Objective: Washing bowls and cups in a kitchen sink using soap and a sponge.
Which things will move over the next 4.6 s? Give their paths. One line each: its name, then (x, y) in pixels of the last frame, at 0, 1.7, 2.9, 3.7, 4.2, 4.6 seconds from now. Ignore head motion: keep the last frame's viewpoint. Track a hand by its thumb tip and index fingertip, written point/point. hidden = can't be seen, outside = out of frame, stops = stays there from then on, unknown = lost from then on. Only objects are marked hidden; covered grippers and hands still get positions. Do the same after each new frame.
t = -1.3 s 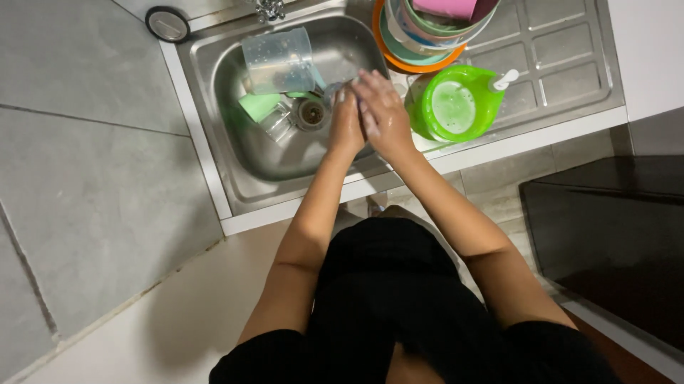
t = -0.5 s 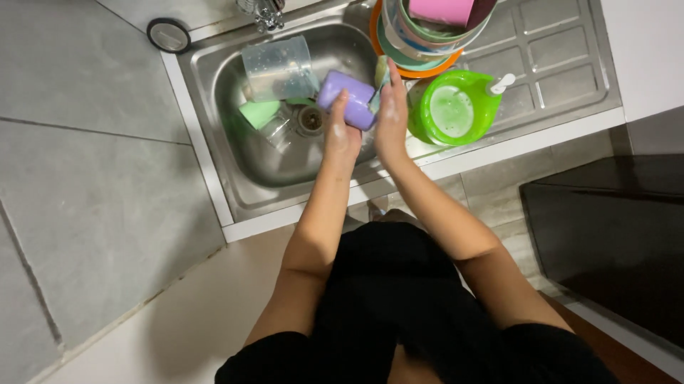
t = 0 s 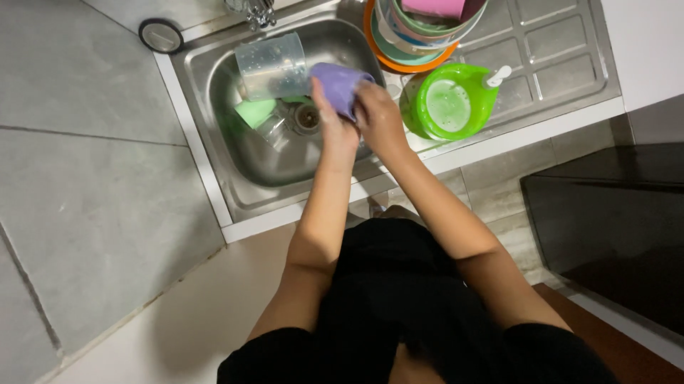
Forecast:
yellow and green sponge: hidden hidden hidden (368, 105) (438, 82) (427, 90)
clear glass jar mug with handle: (335, 99) (335, 99) (332, 103) (346, 123) (342, 127) (351, 120)
left hand: (312, 84)/(338, 76) (362, 91)/(379, 74) (268, 143)/(288, 129) (334, 136)/(326, 127) (335, 128)/(345, 120) (353, 125)/(343, 105)

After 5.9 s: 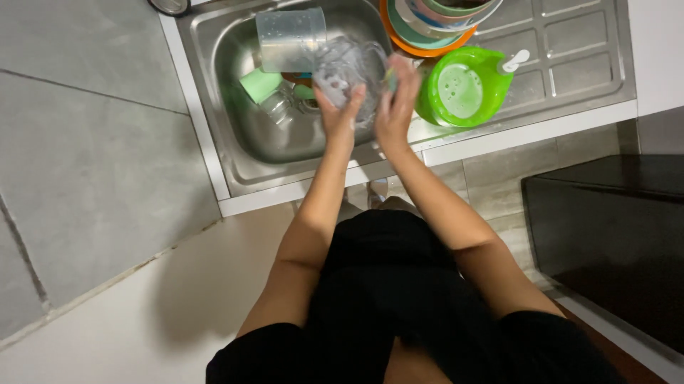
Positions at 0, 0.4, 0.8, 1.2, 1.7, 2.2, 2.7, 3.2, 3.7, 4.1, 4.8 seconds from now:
yellow and green sponge: (390, 80) (387, 51) (375, 41) (362, 37) (353, 91) (359, 30) (363, 32) (359, 37) (359, 104) (454, 86) (459, 79)
clear glass jar mug with handle: (346, 73) (346, 72) (351, 78) (355, 87) (331, 80) (357, 92) (363, 88) (362, 94) (344, 86) (363, 83) (366, 88)
left hand: (359, 90)/(322, 69) (361, 86)/(322, 73) (351, 93)/(338, 68) (352, 100)/(350, 78) (308, 87)/(335, 72) (339, 91)/(357, 95) (351, 93)/(349, 77) (359, 106)/(351, 82) (325, 90)/(353, 80) (334, 87)/(373, 81) (339, 93)/(364, 88)
right hand: (386, 86)/(390, 59) (390, 54)/(386, 52) (374, 49)/(368, 29) (371, 36)/(355, 30) (353, 100)/(345, 76) (373, 32)/(364, 27) (382, 28)/(379, 24) (370, 44)/(362, 31) (357, 123)/(347, 105) (441, 90)/(457, 77) (456, 83)/(460, 79)

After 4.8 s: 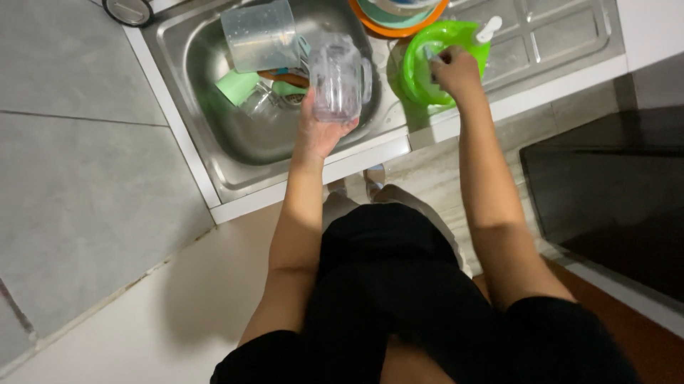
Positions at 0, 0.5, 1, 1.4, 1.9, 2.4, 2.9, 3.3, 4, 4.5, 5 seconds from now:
yellow and green sponge: (434, 59) (374, 70) (335, 101) (325, 96) (315, 83) (317, 83) (319, 83) (330, 57) (326, 65) (322, 67) (322, 72)
clear glass jar mug with handle: (337, 80) (338, 94) (323, 88) (315, 85) (303, 54) (308, 55) (307, 53) (331, 38) (319, 51) (312, 46) (319, 51)
left hand: (309, 90)/(335, 80) (306, 80)/(322, 76) (291, 71)/(300, 62) (288, 57)/(286, 49) (284, 51)/(274, 39) (301, 55)/(278, 41) (299, 62)/(297, 41) (280, 70)/(297, 50) (317, 66)/(297, 42) (300, 59)/(309, 39) (275, 66)/(288, 73)
right hand: (432, 63)/(435, 58) (368, 76)/(365, 66) (357, 98)/(347, 81) (351, 96)/(335, 86) (324, 94)/(314, 79) (330, 93)/(319, 76) (331, 92)/(321, 72) (352, 78)/(340, 55) (344, 84)/(332, 65) (343, 81)/(331, 66) (344, 90)/(328, 72)

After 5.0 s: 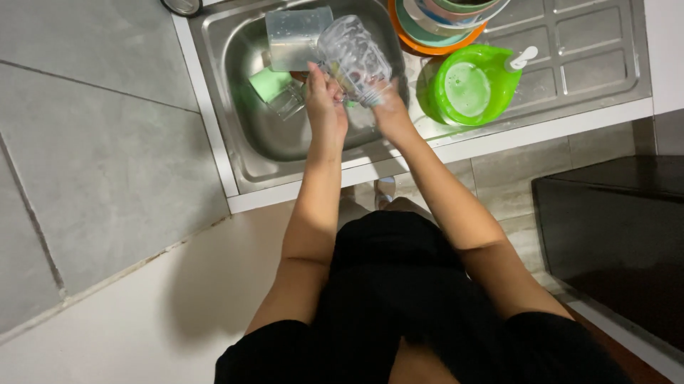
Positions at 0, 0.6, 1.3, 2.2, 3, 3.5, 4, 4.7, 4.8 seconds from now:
yellow and green sponge: (356, 80) (356, 88) (363, 63) hidden (362, 99) (454, 91) (393, 88) (334, 81) (338, 78)
clear glass jar mug with handle: (355, 60) (343, 68) (376, 90) (347, 70) (345, 70) (348, 75) (354, 70) (338, 60) (340, 60)
left hand: (311, 68)/(322, 77) (333, 71)/(324, 92) (378, 107)/(362, 110) (332, 83)/(332, 81) (315, 88)/(335, 79) (316, 89)/(326, 104) (326, 88)/(339, 95) (304, 68)/(314, 73) (305, 70)/(315, 74)
right hand: (373, 99)/(361, 81) (364, 110)/(362, 77) (375, 58)/(366, 53) (361, 82)/(352, 64) (369, 117)/(362, 97) (459, 100)/(454, 87) (386, 91)/(393, 79) (364, 101)/(347, 74) (365, 98)/(351, 75)

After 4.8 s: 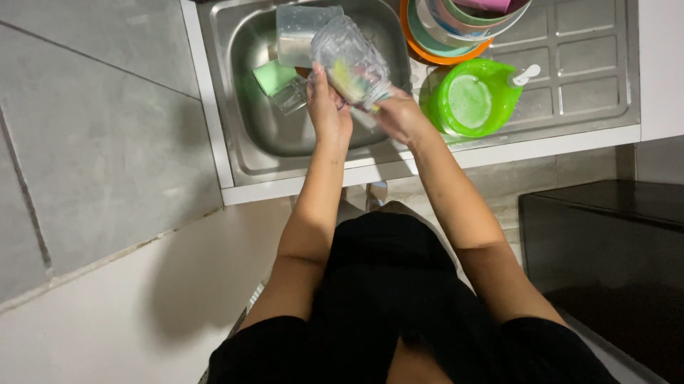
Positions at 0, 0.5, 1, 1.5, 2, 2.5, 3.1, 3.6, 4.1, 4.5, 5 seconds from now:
yellow and green sponge: (347, 79) (353, 77) (359, 75) (370, 74) (377, 66) (363, 69) (347, 73) (372, 97) (365, 97) (389, 79) (372, 86)
clear glass jar mug with handle: (351, 62) (350, 68) (366, 61) (363, 61) (368, 58) (363, 60) (365, 66) (333, 65) (337, 73) (352, 76) (355, 85)
left hand: (315, 68)/(324, 73) (351, 63)/(329, 62) (367, 74)/(335, 57) (362, 76)/(343, 48) (354, 75)/(358, 54) (368, 65)/(351, 54) (361, 69)/(347, 51) (339, 75)/(303, 59) (350, 92)/(310, 69) (360, 89)/(337, 65) (361, 98)/(345, 68)
right hand: (372, 101)/(360, 77) (371, 109)/(359, 92) (379, 103)/(371, 88) (381, 100)/(371, 83) (393, 92)/(378, 74) (378, 108)/(362, 87) (372, 110)/(368, 92) (384, 117)/(379, 83) (378, 118)/(369, 83) (377, 82)/(387, 64) (377, 99)/(373, 68)

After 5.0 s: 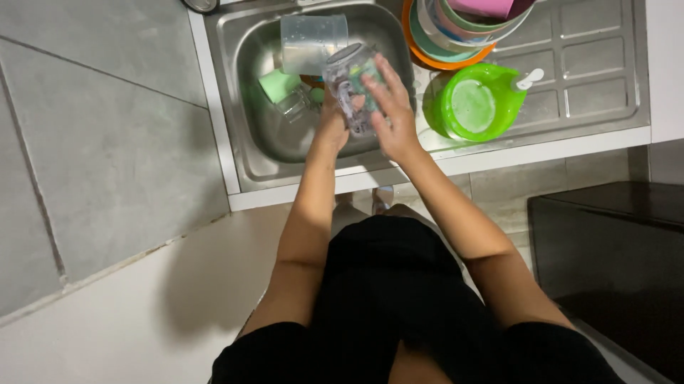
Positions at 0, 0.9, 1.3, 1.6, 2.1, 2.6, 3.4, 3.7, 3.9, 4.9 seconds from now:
yellow and green sponge: (371, 85) (371, 63) (370, 87) (370, 100) (376, 47) (381, 7) (382, 12) (349, 47) (357, 47) (465, 83)
clear glass jar mug with handle: (356, 85) (356, 95) (342, 90) (338, 88) (354, 74) outside outside outside outside hidden
translucent plastic pitcher: (313, 44) (313, 44) (313, 44) (313, 44) (313, 44) (313, 44) (313, 44) (318, 39) (324, 52) (391, 98)
left hand: (362, 98)/(345, 68) (368, 113)/(331, 65) (326, 85)/(341, 75) (313, 87)/(338, 77) (323, 83)/(341, 83) (326, 82)/(346, 80) (321, 83)/(340, 81) (319, 94)/(335, 91) (326, 103)/(323, 92) (389, 114)/(388, 107)
right hand: (377, 98)/(372, 68) (380, 71)/(368, 56) (373, 88)/(366, 72) (369, 108)/(379, 86) (372, 93)/(373, 80) outside outside/(377, 3) (341, 48)/(346, 48) (350, 54)/(352, 51) (464, 97)/(462, 80)

